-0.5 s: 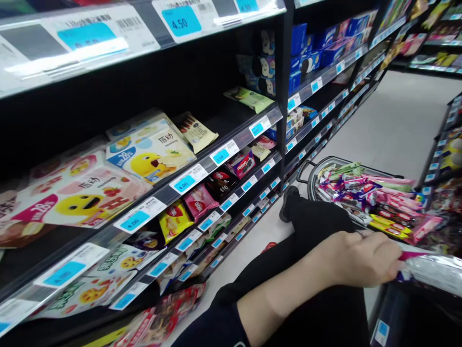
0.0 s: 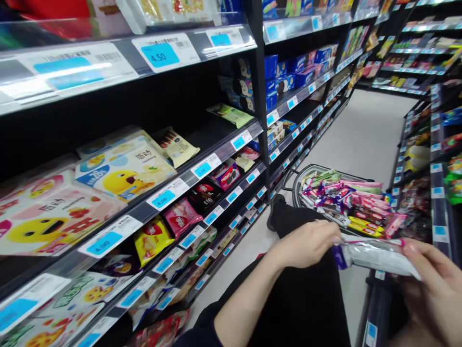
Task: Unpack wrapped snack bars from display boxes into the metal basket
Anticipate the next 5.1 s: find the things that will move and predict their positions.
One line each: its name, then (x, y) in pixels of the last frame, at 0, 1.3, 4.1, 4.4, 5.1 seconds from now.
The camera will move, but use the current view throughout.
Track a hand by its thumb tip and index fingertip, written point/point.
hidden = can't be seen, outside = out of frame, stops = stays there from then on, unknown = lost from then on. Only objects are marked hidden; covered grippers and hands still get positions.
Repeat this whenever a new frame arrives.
purple and white wrapped snack bar: (375, 257) (336, 228) hidden hidden hidden
left hand: (340, 237)/(338, 247) (318, 203)/(313, 221) unknown
right hand: (397, 244)/(399, 242) (371, 222)/(364, 227) (276, 180)/(278, 188) (284, 183)/(284, 189) (354, 203)/(350, 205)

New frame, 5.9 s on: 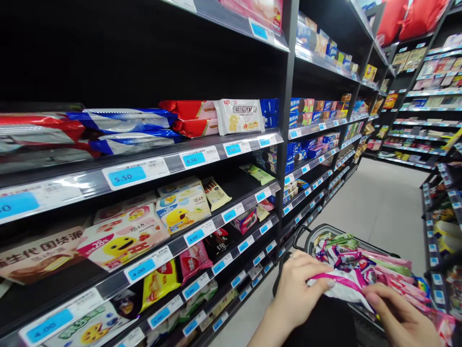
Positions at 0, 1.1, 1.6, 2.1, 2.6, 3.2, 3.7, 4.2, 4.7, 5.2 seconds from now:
purple and white wrapped snack bar: (341, 286) (329, 287) (350, 314) (344, 313) (340, 310) (330, 314) (345, 318) (342, 328) outside outside
left hand: (335, 281)/(338, 271) (324, 273)/(328, 280) (347, 301)/(342, 305) (345, 300)/(341, 305) (332, 300)/(338, 303) (317, 317)/(323, 304) (337, 315)/(340, 315) (339, 306)/(335, 317) (328, 326)/(330, 333) outside/(316, 337)
right hand: (361, 294)/(359, 295) (342, 284)/(335, 290) (367, 312)/(361, 316) (357, 317)/(351, 311) (362, 317)/(345, 309) (355, 317)/(345, 315) (356, 322)/(347, 321) (354, 313)/(355, 333) (355, 323)/outside outside

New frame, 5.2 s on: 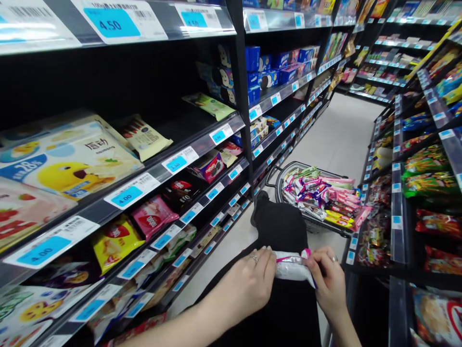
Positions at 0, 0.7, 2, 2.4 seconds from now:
purple and white wrapped snack bar: (292, 267) (286, 269) (290, 276) (291, 279)
left hand: (268, 268)/(277, 255) (267, 263)/(269, 261) (272, 258)/(260, 272) (274, 265)/(270, 286)
right hand: (311, 256)/(307, 267) (307, 261)/(302, 269) (308, 261)/(312, 277) (306, 265)/(315, 274)

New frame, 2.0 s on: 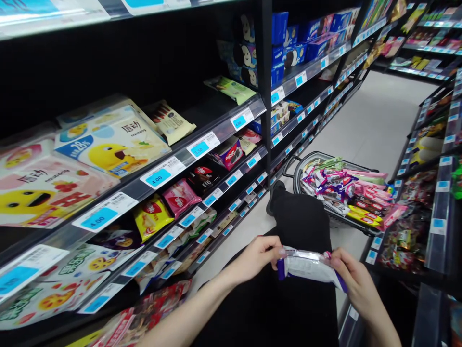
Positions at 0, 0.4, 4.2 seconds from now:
purple and pink cookie display box: (228, 154) (228, 154) (268, 218)
left hand: (291, 248)/(278, 258) (293, 254)/(287, 273) (246, 228)/(246, 236)
right hand: (329, 255)/(332, 271) (327, 258)/(335, 269) (307, 244)/(321, 226)

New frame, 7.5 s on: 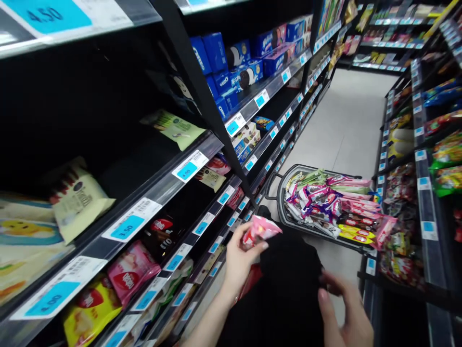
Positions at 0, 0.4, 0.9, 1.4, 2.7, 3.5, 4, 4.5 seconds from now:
light pink and white wrapped snack bar: (261, 231) (318, 261) (317, 287) (312, 272) (307, 251) (319, 267) (314, 275) (313, 274)
left hand: (266, 239)/(258, 225) (304, 271)/(304, 238) (309, 301)/(305, 280) (300, 269)/(304, 272) (293, 266)/(295, 241) (306, 275)/(298, 246) (303, 285)/(312, 282) (298, 281)/(307, 284)

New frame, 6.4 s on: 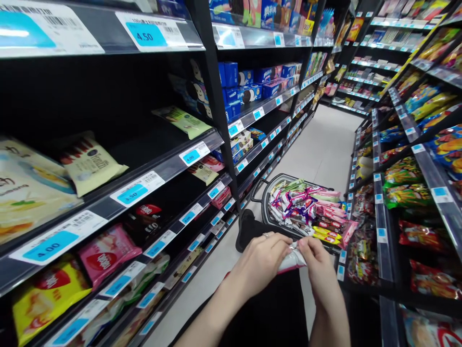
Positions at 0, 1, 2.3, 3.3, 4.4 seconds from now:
light pink and white wrapped snack bar: (292, 258) (293, 283) (325, 256) (315, 271) (302, 255)
left hand: (290, 249)/(292, 253) (295, 268)/(293, 265) (306, 268)/(301, 246) (287, 261)/(289, 276) (287, 240)/(281, 251)
right hand: (300, 240)/(299, 252) (308, 257)/(310, 262) (346, 257)/(335, 245) (328, 255)/(323, 255) (322, 261)/(324, 241)

